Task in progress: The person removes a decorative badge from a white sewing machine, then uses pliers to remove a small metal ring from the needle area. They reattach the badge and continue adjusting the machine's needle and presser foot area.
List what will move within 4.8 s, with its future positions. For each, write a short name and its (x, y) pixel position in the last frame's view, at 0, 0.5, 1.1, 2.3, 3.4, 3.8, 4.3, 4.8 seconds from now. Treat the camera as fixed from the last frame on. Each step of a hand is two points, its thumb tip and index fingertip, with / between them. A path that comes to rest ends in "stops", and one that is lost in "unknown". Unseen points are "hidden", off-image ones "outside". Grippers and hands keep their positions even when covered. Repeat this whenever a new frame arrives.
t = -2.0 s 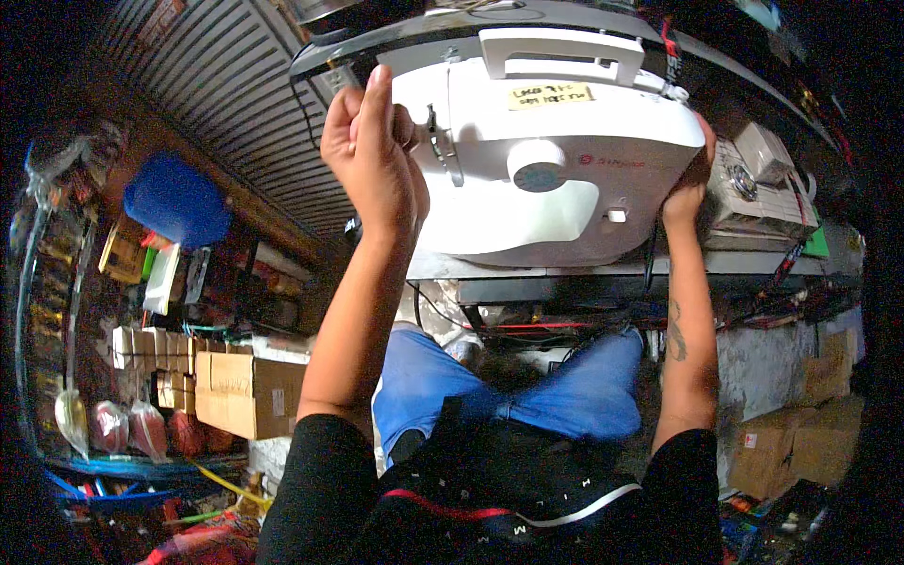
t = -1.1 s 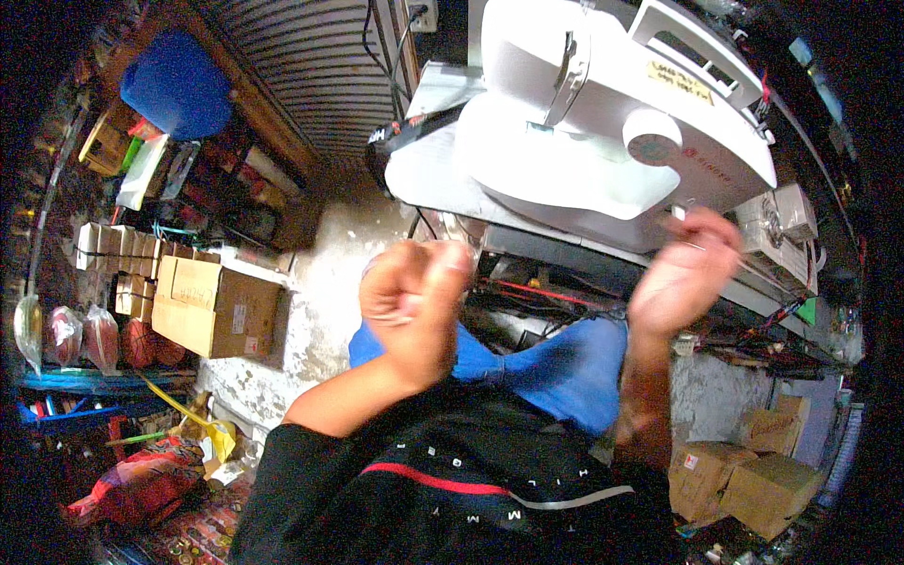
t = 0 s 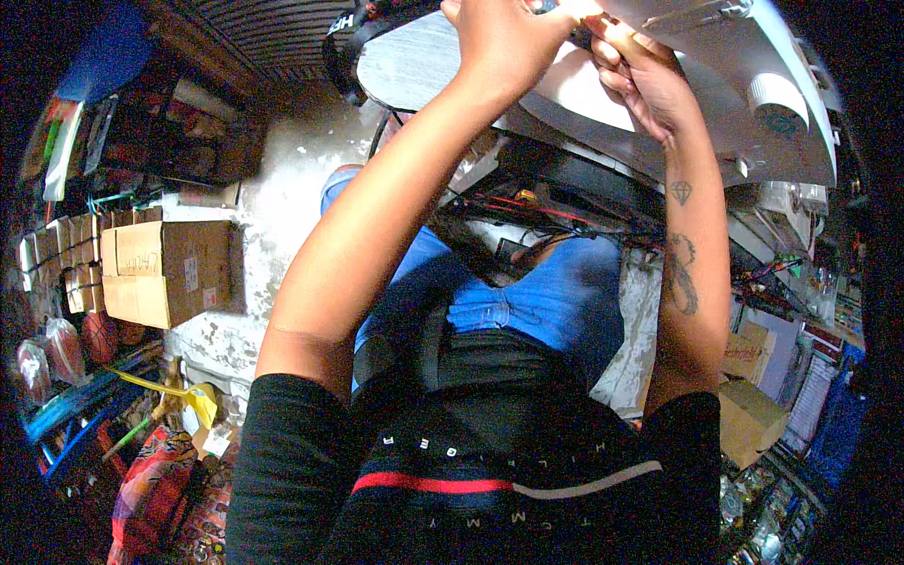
left hand: (578, 13)/outside outside (559, 12)/outside (483, 175)/(480, 173) (550, 43)/(560, 21) (555, 56)/(566, 38) (551, 63)/(560, 47) (549, 68)/(556, 53)
right hand: (606, 29)/(586, 35) (617, 38)/(624, 29) (585, 41)/(586, 35) (542, 165)/(529, 155) (619, 77)/(623, 66) (614, 60)/(620, 57) (606, 53)/(614, 52) (606, 58)/(617, 55)

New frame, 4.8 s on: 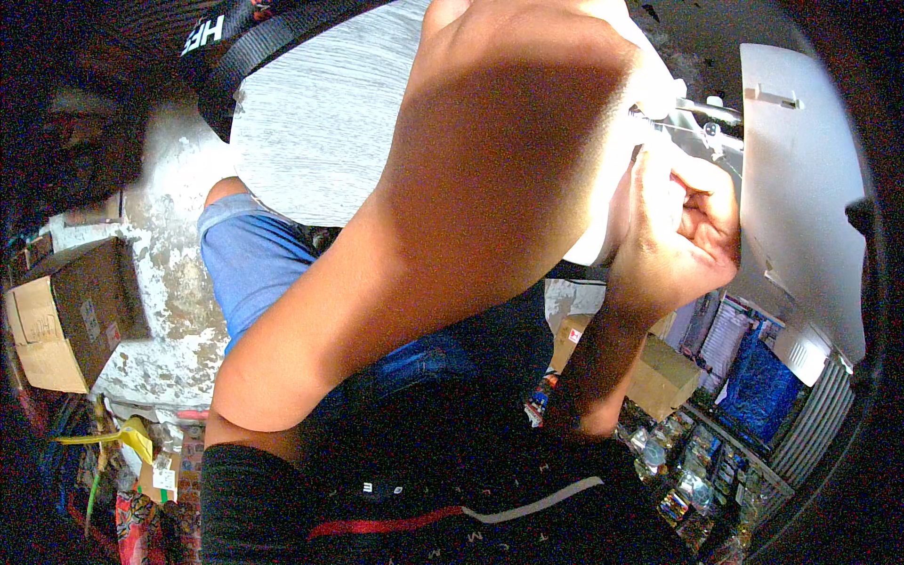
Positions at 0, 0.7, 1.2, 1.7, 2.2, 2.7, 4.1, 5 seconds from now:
left hand: (584, 170)/(600, 144) (579, 170)/(593, 147) (578, 173)/(589, 151) (578, 173)/(583, 151) (579, 176)/(583, 154) (587, 173)/(587, 153) (611, 130)/(606, 113) (635, 74)/(628, 64)
right hand: (645, 146)/(665, 154) (637, 144)/(658, 152) (638, 145)/(658, 153) (633, 142)/(659, 151) (635, 144)/(659, 148) (632, 150)/(651, 148) (633, 142)/(653, 133) (635, 131)/(651, 137)

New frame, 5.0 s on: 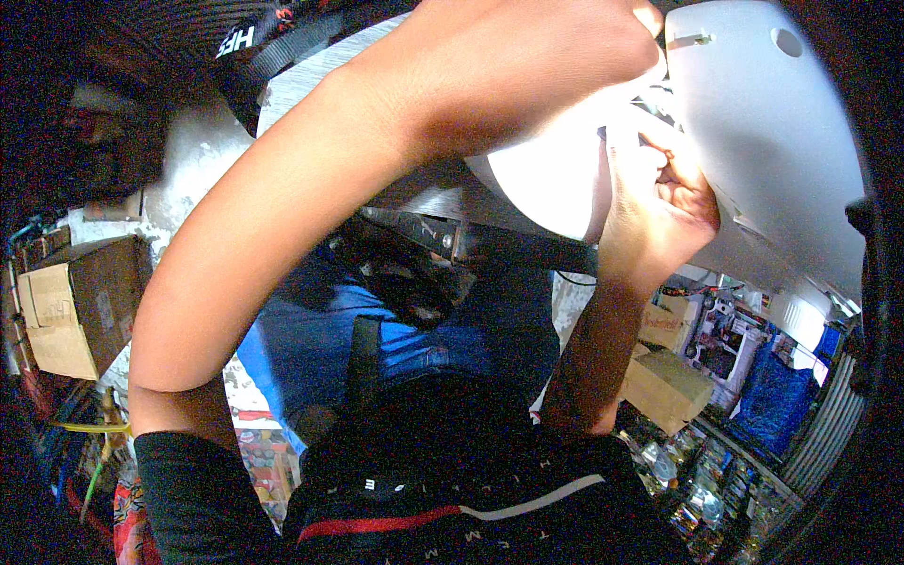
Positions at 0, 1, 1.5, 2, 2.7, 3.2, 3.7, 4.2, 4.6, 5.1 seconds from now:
left hand: (595, 64)/(589, 56) (553, 167)/(583, 134) (527, 121)/(538, 82) (586, 17)/outside (612, 17)/outside (610, 41)/(634, 32) (567, 38)/(588, 7) (522, 9)/outside (562, 15)/outside (623, 16)/(611, 4)
right hand: (611, 121)/(628, 126) (650, 95)/(650, 77) (652, 68)/(646, 51) (653, 59)/(643, 41) (638, 54)/(620, 35) (637, 54)/(617, 41) (662, 63)/(642, 42) (684, 79)/(668, 55) (686, 86)/(673, 62) (686, 94)/(678, 70)

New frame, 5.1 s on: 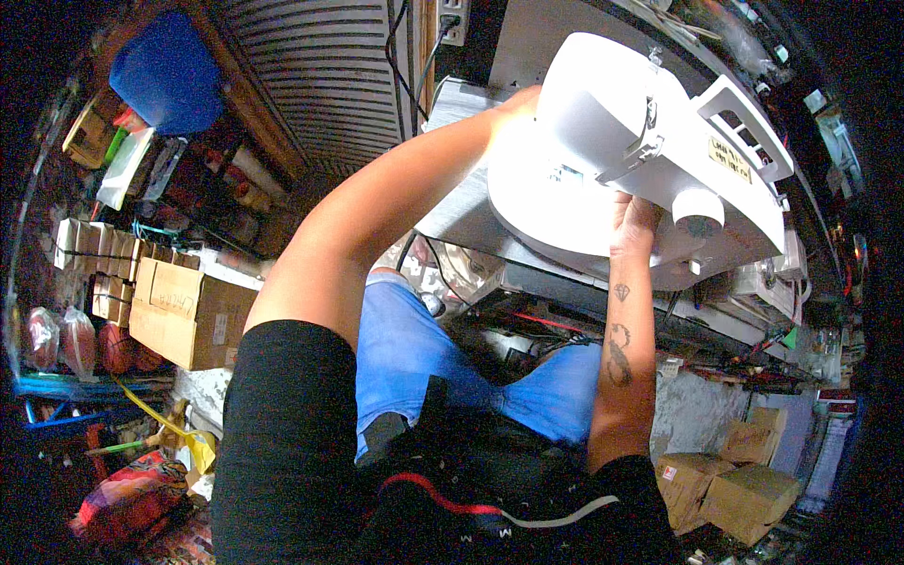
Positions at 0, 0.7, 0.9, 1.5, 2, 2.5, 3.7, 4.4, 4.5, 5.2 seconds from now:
medal with black printed lanyard: hidden hidden hidden (491, 119) (511, 120) (477, 141) (424, 229) (537, 325) (543, 332) (610, 391)
left hand: (579, 123)/(581, 119) (542, 132)/(545, 137) (538, 121)/(545, 124) (496, 128)/(503, 111) (506, 126)/(514, 110) (462, 160)/(471, 145) (415, 239)/(415, 254) (534, 336)/(526, 340) (539, 344)/(530, 346) (575, 400)/(561, 344)
right hand: (634, 156)/(634, 144) (631, 159)/(635, 144) (628, 162)/(636, 148) (627, 179)/(637, 165) (629, 288)/(630, 269) (484, 280)/(468, 248) (434, 241)/(431, 232) (562, 338)/(527, 253) (576, 345)/(535, 257) (618, 399)/(627, 382)

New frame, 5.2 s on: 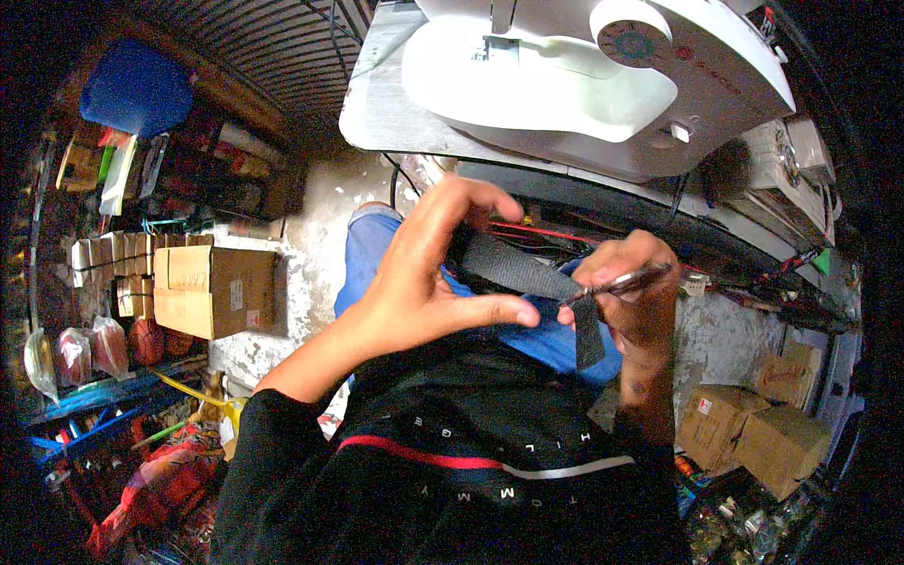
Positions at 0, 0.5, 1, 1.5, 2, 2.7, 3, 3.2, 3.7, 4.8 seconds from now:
medal with black printed lanyard: (565, 287) (530, 347) (547, 352) (546, 343) (544, 338) (544, 332) (557, 305) (566, 298) (573, 311) (570, 323)
left hand: (526, 302)/(494, 229) (518, 327)/(545, 309) (540, 337)/(564, 300) (540, 341)/(551, 305) (532, 326)/(551, 301) (515, 306)/(540, 308) (487, 330)/(488, 313) (523, 315)/(532, 290) (535, 313)/(520, 324) (533, 346)/(502, 338)
right hand: (583, 300)/(594, 276) (547, 416)/(534, 389) (562, 412)/(554, 400) (558, 391)/(552, 380) (562, 375)/(552, 367) (557, 345)/(555, 334) (559, 318)/(561, 300) (572, 309)/(564, 282) (612, 288)/(557, 287) (572, 341)/(584, 306)

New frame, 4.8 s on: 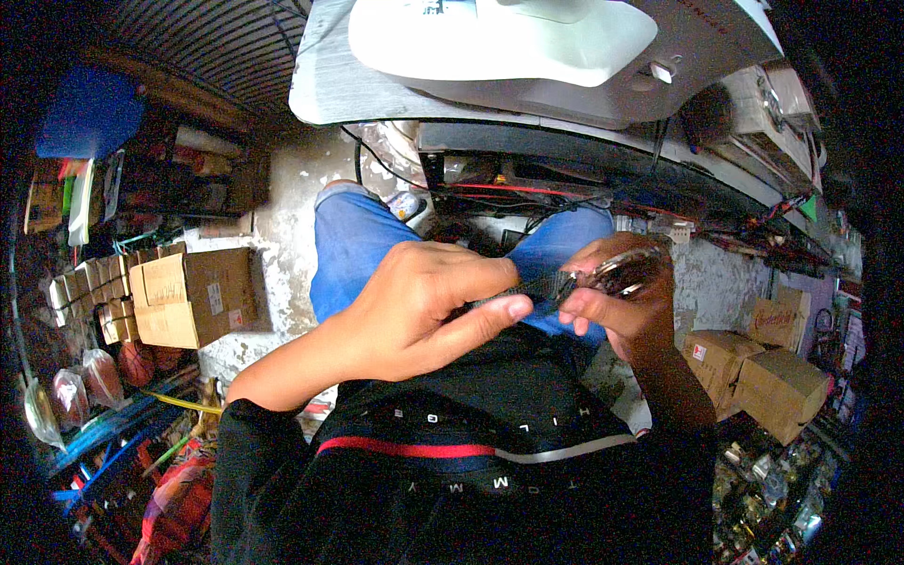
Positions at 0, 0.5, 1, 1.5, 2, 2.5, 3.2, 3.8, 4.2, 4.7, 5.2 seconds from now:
medal with black printed lanyard: (562, 285) (558, 295) (551, 289) (547, 283) (498, 217) (481, 203) (352, 204) (344, 207) (356, 198) (438, 200) (504, 214)
left hand: (525, 316)/(488, 309) (518, 323)/(502, 298) (512, 307)/(500, 280) (483, 260)/(561, 323) (476, 218)/(481, 201) (427, 174)/(431, 145) (206, 175)/(213, 128) (184, 215)/(175, 143) (189, 214)/(158, 149) (220, 249)/(221, 154) (292, 211)/(220, 164)
right hand: (566, 305)/(575, 265) (555, 320)/(575, 281) (569, 306)/(557, 276) (607, 297)/(597, 291) (610, 267)/(593, 250) (590, 262)/(579, 241) (549, 263)/(541, 257) (600, 249)/(595, 249) (615, 237)/(613, 222) (606, 219)/(601, 207) (592, 245)/(587, 230)

